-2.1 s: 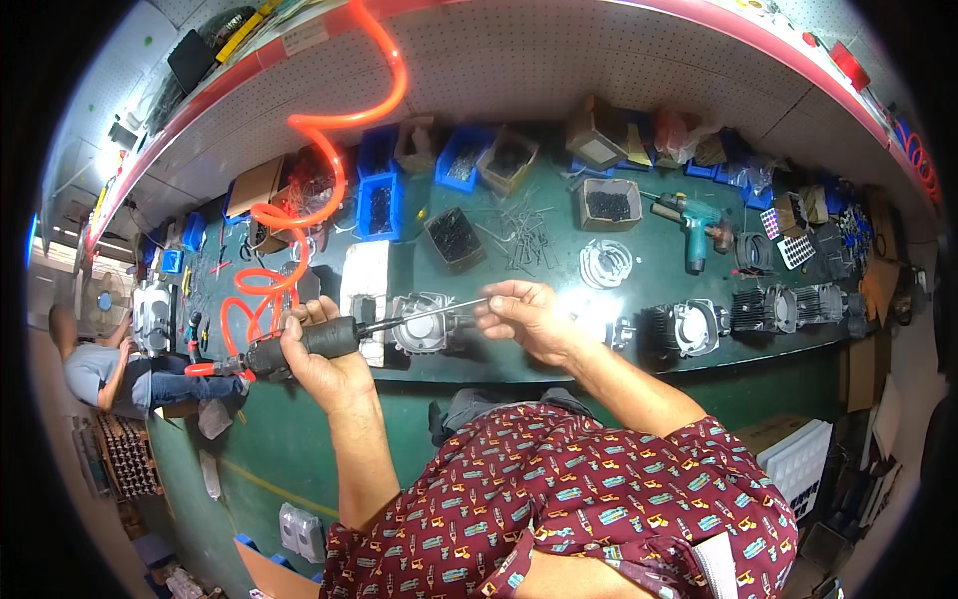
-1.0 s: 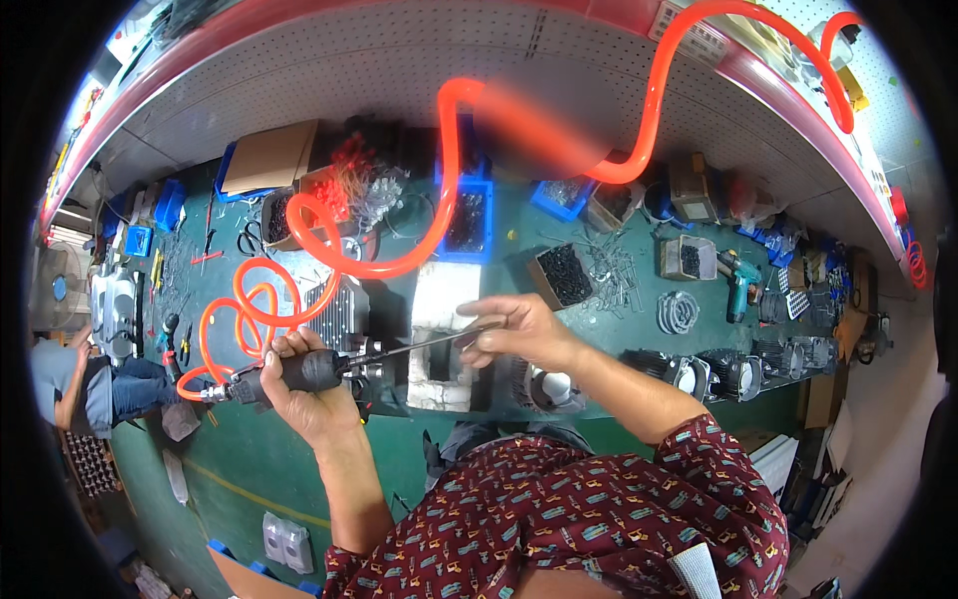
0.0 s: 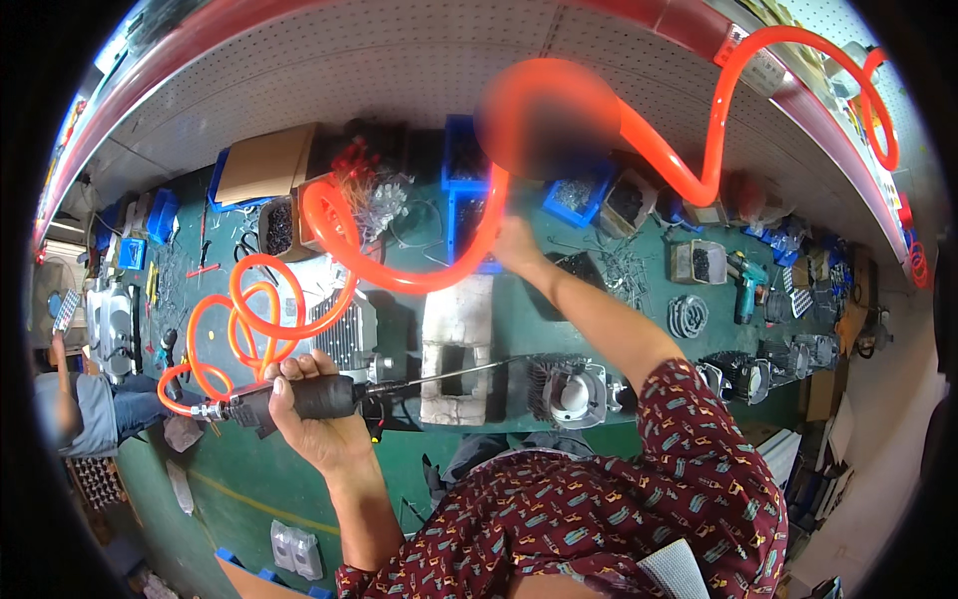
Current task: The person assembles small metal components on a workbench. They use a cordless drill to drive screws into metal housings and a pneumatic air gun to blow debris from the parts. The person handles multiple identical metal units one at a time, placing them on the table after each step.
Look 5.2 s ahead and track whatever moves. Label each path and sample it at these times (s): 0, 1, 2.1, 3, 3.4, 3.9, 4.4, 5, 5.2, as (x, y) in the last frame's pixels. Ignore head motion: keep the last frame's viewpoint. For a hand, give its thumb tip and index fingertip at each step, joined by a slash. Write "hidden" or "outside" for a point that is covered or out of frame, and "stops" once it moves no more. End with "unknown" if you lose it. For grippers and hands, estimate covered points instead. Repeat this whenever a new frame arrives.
black pneumatic screwdriver: (317, 397) (392, 382) (409, 402) (404, 397) (402, 401) (350, 406) (335, 412) (318, 383) (354, 375)
left hand: (277, 385)/(280, 369) (343, 356)/(347, 340) (365, 376)/(359, 350) (359, 369)/(355, 346) (359, 375)/(363, 364) (306, 379)/(304, 361) (295, 390)/(293, 366) (272, 359)/(275, 342) (304, 348)/(312, 333)
right hand: (484, 241)/(481, 232) (613, 355)/(611, 350) (615, 372)/(609, 362) (603, 382)/(598, 373) (594, 388)/(588, 376) (561, 313)/(546, 292) (467, 239)/(465, 237) (556, 306)/(554, 298) (601, 360)/(596, 346)

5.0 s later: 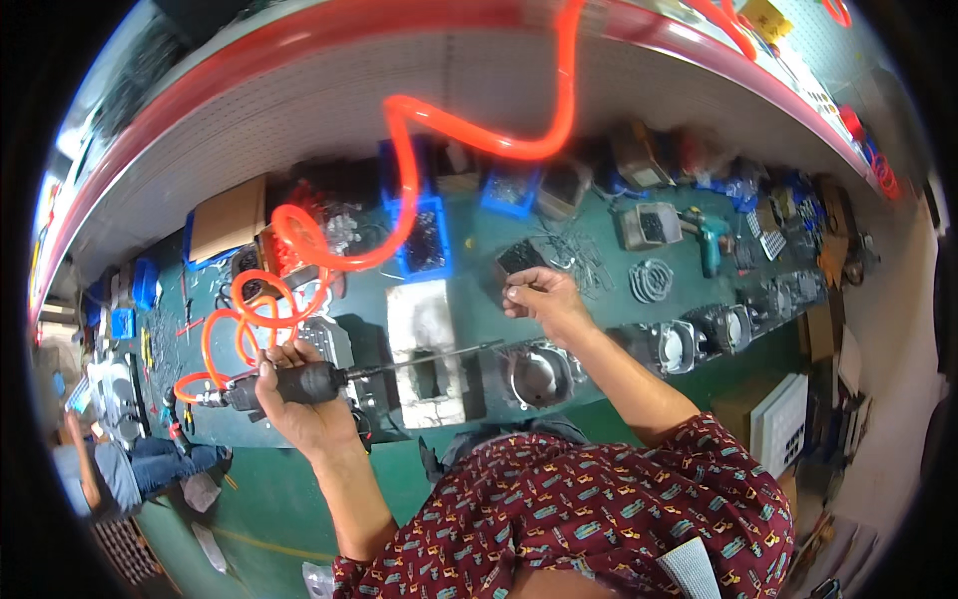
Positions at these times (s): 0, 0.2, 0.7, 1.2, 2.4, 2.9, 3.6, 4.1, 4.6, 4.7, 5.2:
black pneumatic screwdriver: (304, 383) (322, 364) (472, 369) (556, 375) (539, 354) (525, 358) (520, 359) (520, 356) (519, 359) (512, 354) (502, 345)
left hand: (263, 366)/(265, 353) (284, 348)/(290, 336) (487, 360)/(489, 346) (604, 368)/(601, 354) (568, 334)/(569, 329) (550, 339)/(548, 335) (541, 338)/(543, 333) (542, 336)/(540, 332) (552, 341)/(547, 326) (538, 333)/(534, 321) (521, 320)/(524, 317)
right hand: (511, 289)/(508, 283) (561, 330)/(554, 318) (672, 366)/(666, 354) (711, 380)/(706, 369) (706, 384)/(699, 371) (705, 392)/(702, 380) (702, 390)/(693, 367) (699, 388)/(691, 379) (691, 389)/(674, 385) (689, 391)/(674, 386) (703, 378)/(685, 374)

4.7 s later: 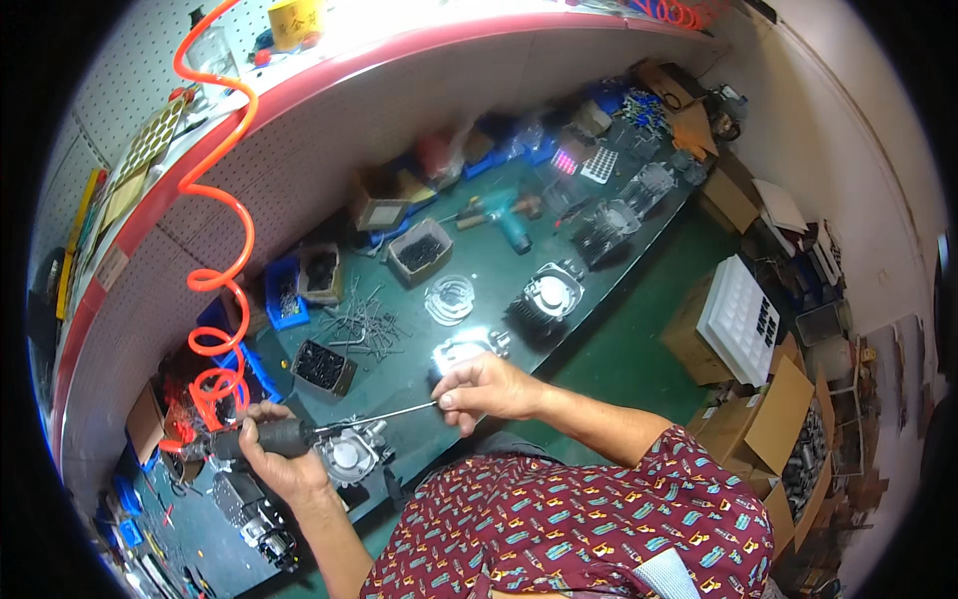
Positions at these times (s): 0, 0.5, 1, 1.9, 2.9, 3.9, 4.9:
black pneumatic screwdriver: (278, 437) (281, 433) (291, 418) (375, 311) (388, 319) (412, 292) (412, 292)
teal cordless drill: (501, 208) (501, 208) (501, 208) (501, 208) (496, 214) (486, 238) (452, 402)
left hand: (244, 421)/(247, 413) (247, 415)/(255, 411) (250, 402)/(261, 398) (385, 288)/(379, 299) (383, 300)/(384, 311) (508, 256)/(498, 246) (481, 413)/(461, 401)
right hand: (444, 397)/(436, 398) (439, 381)/(426, 385) (477, 336)/(465, 335) (529, 235)/(536, 243) (498, 245)/(502, 244) (550, 237)/(540, 250) (550, 240)/(544, 242)

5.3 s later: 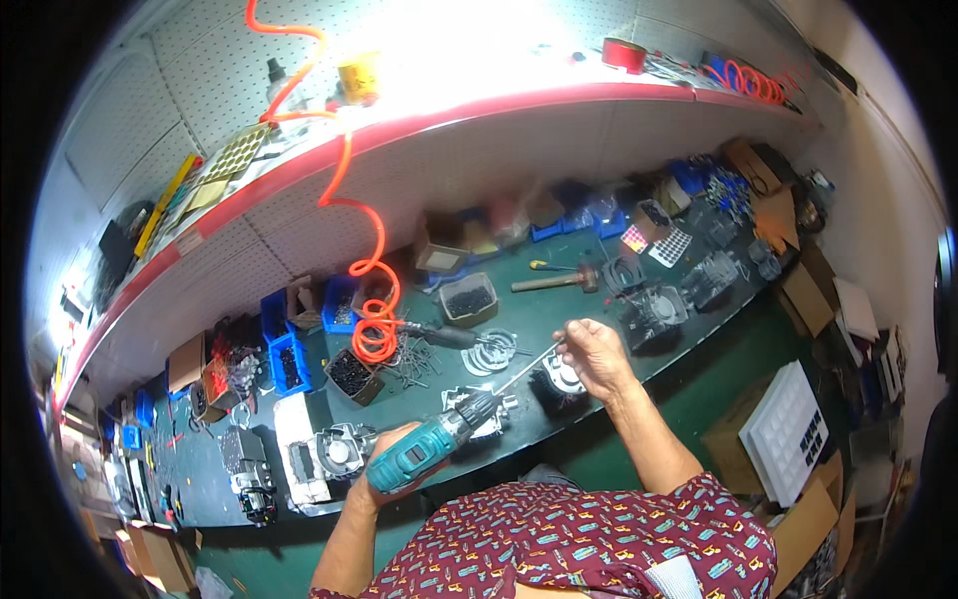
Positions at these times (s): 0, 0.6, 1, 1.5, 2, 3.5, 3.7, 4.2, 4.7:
teal cordless drill: (422, 449) (423, 450) (435, 453) (402, 492) (342, 573) outside outside (169, 579) (190, 567)
yellow-handled pliers: hidden hidden hidden hidden hidden (206, 504) (213, 514) (218, 555) outside
left hand: (444, 461)/(442, 442) (456, 461)/(450, 437) (462, 473)/(454, 449) (434, 505)/(420, 487) (360, 572)/(347, 559) outside (184, 597)/(183, 592) (183, 588)/(181, 577) (207, 584)/(205, 570)
right hand: (571, 323)/(566, 330) (573, 314)/(568, 317) (581, 304)/(562, 299) (480, 311)/(469, 314) (310, 402)/(313, 405) (215, 511)/(213, 502) (214, 512)/(214, 504) (222, 567)/(231, 568) outside/(242, 596)

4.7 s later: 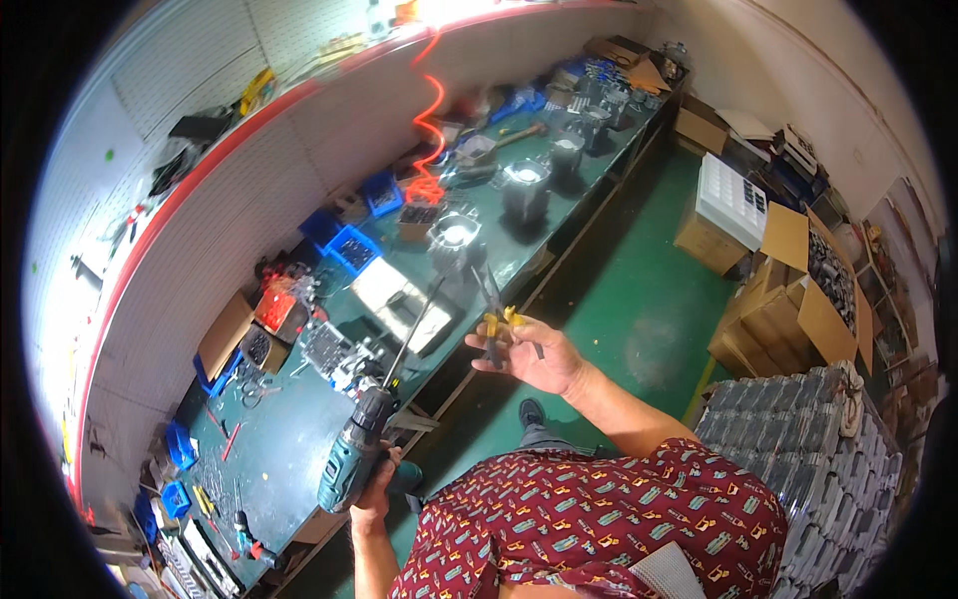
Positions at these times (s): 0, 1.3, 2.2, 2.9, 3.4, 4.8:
teal cordless drill: (356, 457) (386, 278) (378, 277) (378, 273) (376, 269) (391, 255)
yellow-handled pliers: (495, 316) (505, 190) stops
left hand: (391, 464)/(383, 441) (412, 286)/(410, 278) (406, 288)/(402, 277) (405, 283)/(403, 279) (400, 278)/(401, 274) (417, 263)/(418, 268)
right hand: (516, 324)/(492, 319) (509, 205)/(497, 193) (506, 195)/(497, 204) stops

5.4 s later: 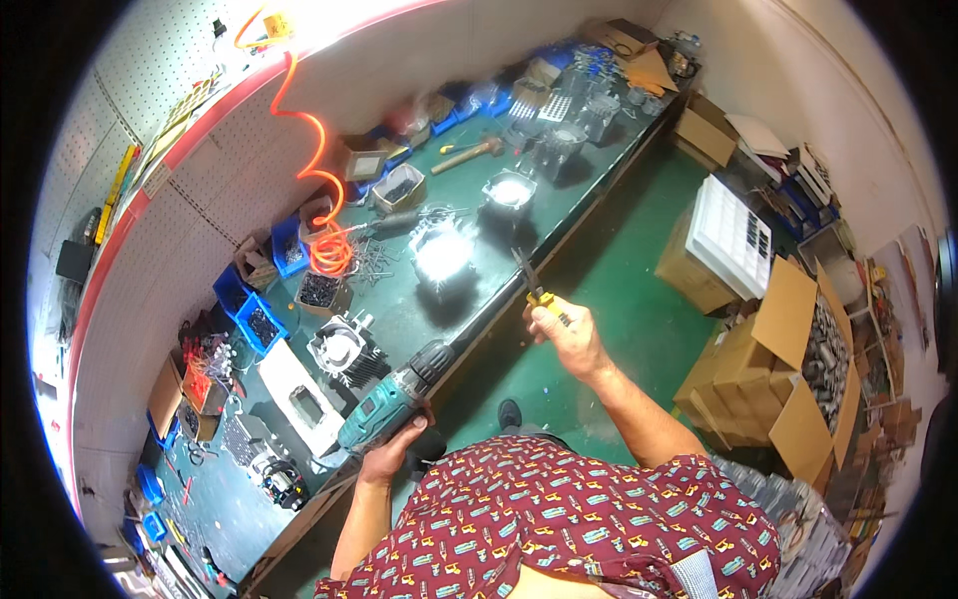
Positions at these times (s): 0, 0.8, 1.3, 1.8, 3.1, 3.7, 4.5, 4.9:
teal cordless drill: (388, 406) (386, 312) (423, 261) (451, 254) (507, 154) stops
yellow-handled pliers: (539, 294) (523, 224) (518, 206) (530, 202) (513, 173) stops
left hand: (423, 422)/(423, 409) (414, 327)/(417, 320) (455, 266)/(452, 264) (479, 261)/(470, 262) (521, 166)/(505, 166) (524, 162)/(510, 159) (527, 162)/(511, 161) (520, 170)/(508, 166)
right hand: (537, 312)/(530, 316) (513, 230)/(511, 237) (523, 218)/(513, 216) (528, 206)/(530, 207) (510, 181)/(502, 189) (509, 185)/(499, 191) stops

